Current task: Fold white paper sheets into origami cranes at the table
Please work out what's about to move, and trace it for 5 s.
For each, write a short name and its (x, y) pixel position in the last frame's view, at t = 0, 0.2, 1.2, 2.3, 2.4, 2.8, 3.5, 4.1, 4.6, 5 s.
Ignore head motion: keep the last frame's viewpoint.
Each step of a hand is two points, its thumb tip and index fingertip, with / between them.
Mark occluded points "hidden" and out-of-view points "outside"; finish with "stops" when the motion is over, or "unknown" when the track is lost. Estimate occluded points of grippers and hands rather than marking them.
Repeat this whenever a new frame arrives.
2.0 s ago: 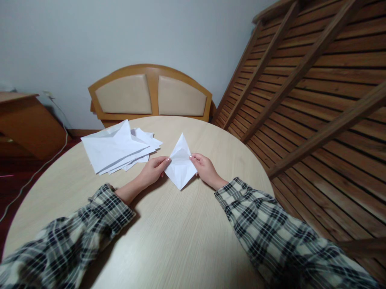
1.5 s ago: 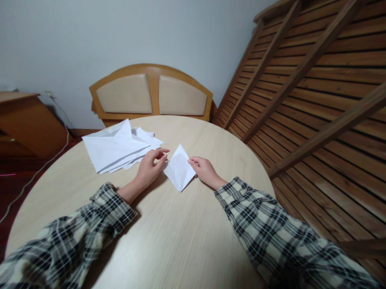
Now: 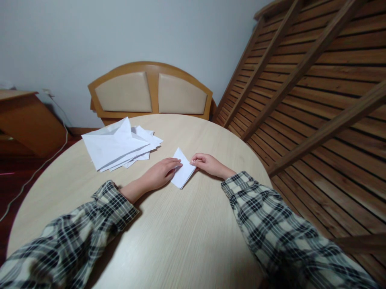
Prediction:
left hand: (177, 170)/(183, 166) (177, 171)/(183, 167) (181, 177)/(184, 167) (175, 171)/(183, 165) (175, 171)/(182, 167) (182, 175)/(182, 168) (183, 181)/(183, 167) (183, 180)/(184, 166) (183, 180)/(184, 165) (167, 157)/(165, 161)
right hand: (190, 163)/(191, 165) (192, 161)/(191, 164) (191, 168)/(192, 161) (189, 169)/(185, 169) (189, 169)/(185, 169) (189, 169)/(186, 170) (189, 168)/(185, 168) (192, 164)/(189, 167) (189, 168)/(184, 169) (189, 167)/(184, 168)

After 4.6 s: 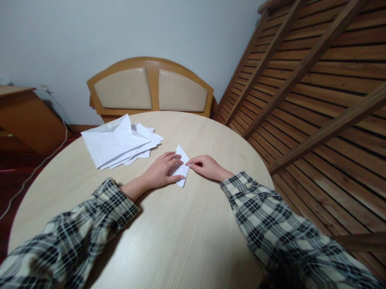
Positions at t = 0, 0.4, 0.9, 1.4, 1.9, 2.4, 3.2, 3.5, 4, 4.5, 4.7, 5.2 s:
left hand: (184, 178)/(184, 163) (168, 155)/(165, 159) (169, 155)/(166, 164) (170, 162)/(172, 164) (170, 167)/(176, 165) (177, 169)/(177, 167) (178, 167)/(176, 162) (177, 166)/(175, 164) (180, 169)/(176, 165) (178, 165)/(177, 165) (175, 164)/(176, 163) (175, 164)/(177, 159)

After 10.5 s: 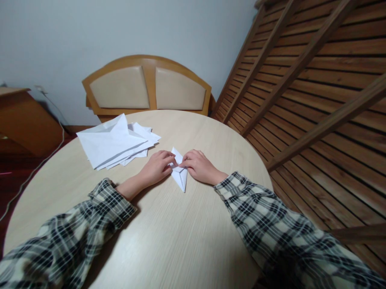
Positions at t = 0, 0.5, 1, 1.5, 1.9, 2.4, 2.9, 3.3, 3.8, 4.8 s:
left hand: (172, 166)/(175, 166) (171, 166)/(176, 166) (170, 166)/(176, 166) (171, 166)/(176, 167) (169, 165)/(175, 167) (177, 169)/(175, 167) (170, 164)/(174, 155) (171, 162)/(171, 160) (172, 162)/(173, 160) (176, 163)/(176, 161)
right hand: (186, 166)/(179, 168) (190, 162)/(185, 168) (192, 160)/(189, 167) (191, 161)/(188, 168) (191, 163)/(188, 168) (193, 161)/(189, 164) (187, 166)/(183, 164) (187, 167)/(182, 163) (187, 163)/(182, 160) (183, 159)/(183, 158)

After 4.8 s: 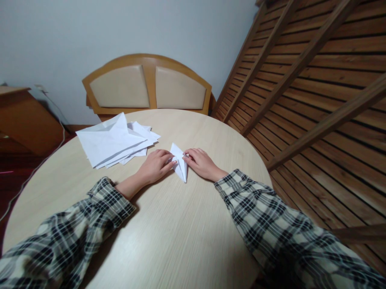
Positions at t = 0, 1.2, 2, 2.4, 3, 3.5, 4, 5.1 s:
right hand: (183, 157)/(183, 157) (186, 158)/(188, 160) (188, 171)/(187, 160) (188, 170)/(187, 161) (189, 170)/(186, 160) (189, 169)/(186, 159) (190, 166)/(186, 159) (193, 162)/(185, 159)

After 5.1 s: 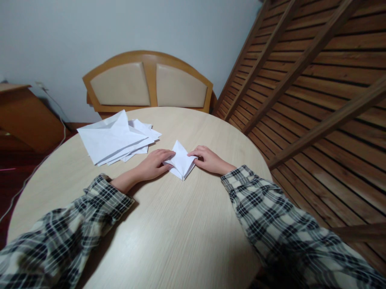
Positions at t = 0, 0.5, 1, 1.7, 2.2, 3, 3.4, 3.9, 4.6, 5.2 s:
left hand: (171, 165)/(175, 156) (170, 160)/(176, 156) (167, 157)/(168, 159) (167, 158)/(163, 163) (170, 155)/(167, 160) (171, 152)/(174, 155) (173, 153)/(174, 158) (175, 157)/(169, 165) (174, 158)/(168, 165) (172, 152)/(171, 159)
right hand: (194, 160)/(186, 157) (193, 157)/(186, 157) (189, 155)/(189, 161) (187, 156)/(190, 164) (187, 155)/(189, 161) (189, 154)/(188, 159) (188, 155)/(187, 159) (187, 155)/(185, 159) (186, 156)/(184, 159) (183, 160)/(188, 167)

